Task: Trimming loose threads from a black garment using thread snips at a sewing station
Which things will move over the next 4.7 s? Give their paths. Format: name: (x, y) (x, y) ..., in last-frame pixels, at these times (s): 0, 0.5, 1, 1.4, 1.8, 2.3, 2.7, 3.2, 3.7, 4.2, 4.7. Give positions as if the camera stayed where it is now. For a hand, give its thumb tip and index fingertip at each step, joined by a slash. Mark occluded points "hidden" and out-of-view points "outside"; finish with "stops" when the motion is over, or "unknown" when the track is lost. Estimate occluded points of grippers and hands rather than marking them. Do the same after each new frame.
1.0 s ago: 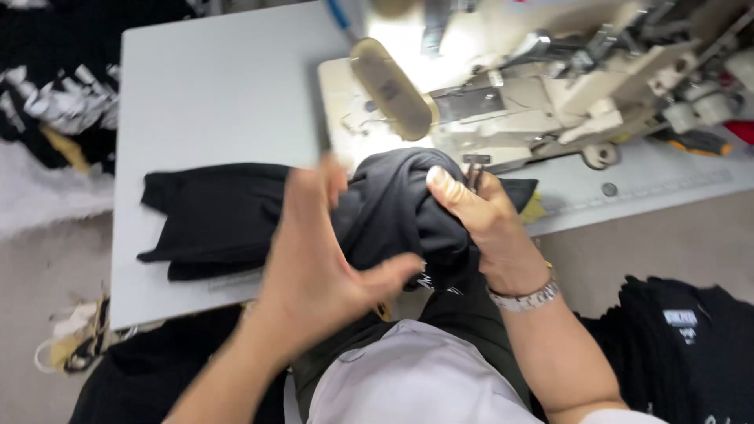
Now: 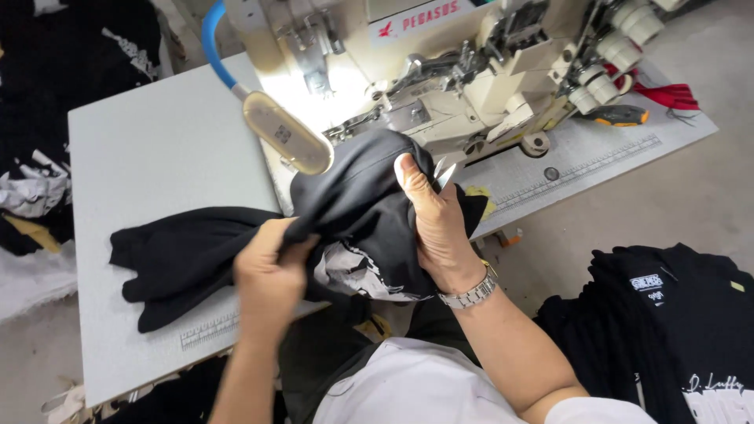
black T-shirt with white print: (348, 224) (318, 222) (318, 226) (330, 229) (335, 222) (330, 225) (337, 222) (330, 227) (325, 227) (305, 232) (306, 231)
blue-handled thread snips: (445, 173) (430, 169) (427, 171) (459, 164) (462, 157) (454, 160) (465, 151) (443, 146) (464, 175) (353, 197) (354, 196)
left hand: (312, 235)/(311, 225) (224, 165)/(223, 173) (218, 167)/(230, 178) (219, 161)/(229, 203) (223, 139)/(237, 180) (229, 148)/(235, 190) (278, 163)/(261, 187) (309, 166)/(282, 185) (286, 169)/(279, 192) (289, 174)/(275, 198) (291, 174)/(274, 196)
right hand: (396, 150)/(406, 165) (393, 153)/(385, 158) (405, 165)/(396, 165) (422, 154)/(417, 154) (427, 144)/(421, 151) (412, 144)/(413, 154) (423, 123)/(425, 143) (384, 125)/(392, 152) (461, 165)/(453, 152) (334, 200)/(336, 202) (335, 201)/(335, 199)

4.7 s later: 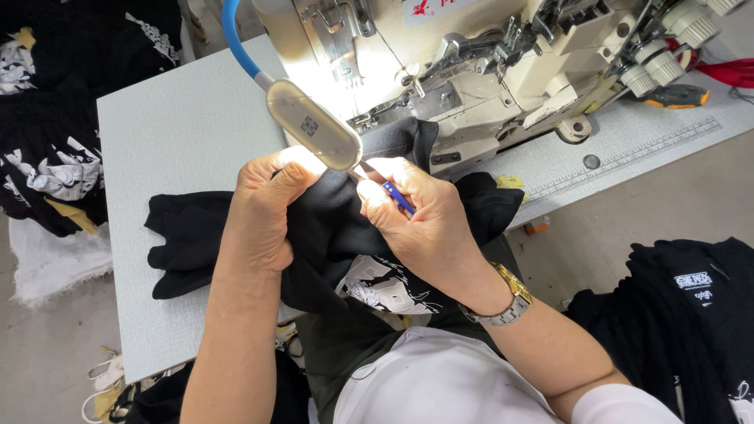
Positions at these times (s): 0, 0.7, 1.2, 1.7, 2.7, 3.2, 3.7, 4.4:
black T-shirt with white print: (336, 226) (336, 226) (333, 228) (334, 229) (355, 232) (348, 230) (345, 230) (332, 237)
blue-handled thread snips: (385, 190) (383, 192) (378, 192) (379, 191) (455, 174) (452, 145) (446, 195) (370, 198)
left hand: (320, 167)/(303, 190) (327, 169)/(334, 172) (327, 173)/(316, 192) (330, 170)/(303, 200) (312, 167)/(291, 200) (287, 146)/(284, 168) (319, 153)/(301, 183) (322, 168)/(304, 196)
right hand: (365, 196)/(366, 193) (363, 191)/(367, 184) (374, 194)/(370, 198) (370, 192)/(387, 203) (400, 178)/(399, 149) (412, 143)/(407, 164) (419, 187)/(420, 177) (348, 195)/(364, 197)

